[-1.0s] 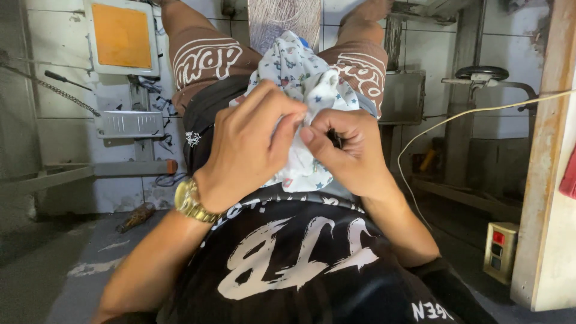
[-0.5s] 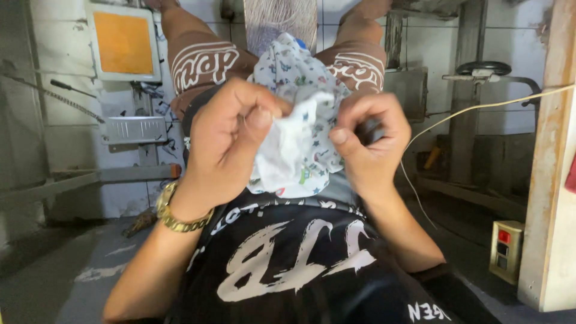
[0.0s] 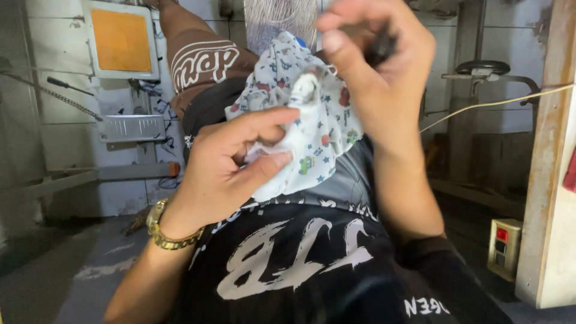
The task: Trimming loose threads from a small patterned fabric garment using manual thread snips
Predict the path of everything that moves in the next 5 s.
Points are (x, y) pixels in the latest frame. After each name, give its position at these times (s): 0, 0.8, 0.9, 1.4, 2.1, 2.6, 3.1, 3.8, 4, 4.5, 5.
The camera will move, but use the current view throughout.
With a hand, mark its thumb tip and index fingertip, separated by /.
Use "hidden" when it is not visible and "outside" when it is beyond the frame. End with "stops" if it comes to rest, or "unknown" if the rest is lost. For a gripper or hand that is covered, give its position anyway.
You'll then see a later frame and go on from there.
white patterned fabric garment: (293, 115) (295, 107) (294, 107) (296, 109) (299, 110) (302, 108) (304, 109) (304, 107) (302, 107) (306, 107) (301, 123)
black thread snips: (380, 47) (331, 135) (332, 135) (327, 142) (321, 147) (334, 153) (328, 145) (329, 150) (331, 151) (336, 149) (407, 104)
left hand: (289, 155)/(295, 115) (281, 157)/(290, 129) (275, 149)/(288, 129) (274, 140)/(280, 132) (288, 97)/(285, 112) (296, 129)/(315, 109) (282, 123)/(292, 103) (288, 126)/(294, 132) (286, 121)/(297, 127) (287, 94)/(290, 94) (263, 152)/(272, 150)
right hand: (327, 29)/(335, 14) (298, 143)/(306, 158) (302, 143)/(307, 159) (297, 148)/(296, 152) (291, 140)/(311, 160) (307, 151)/(314, 168) (300, 145)/(301, 150) (302, 161)/(306, 153) (298, 146)/(303, 155) (303, 142)/(309, 151) (372, 121)/(366, 117)

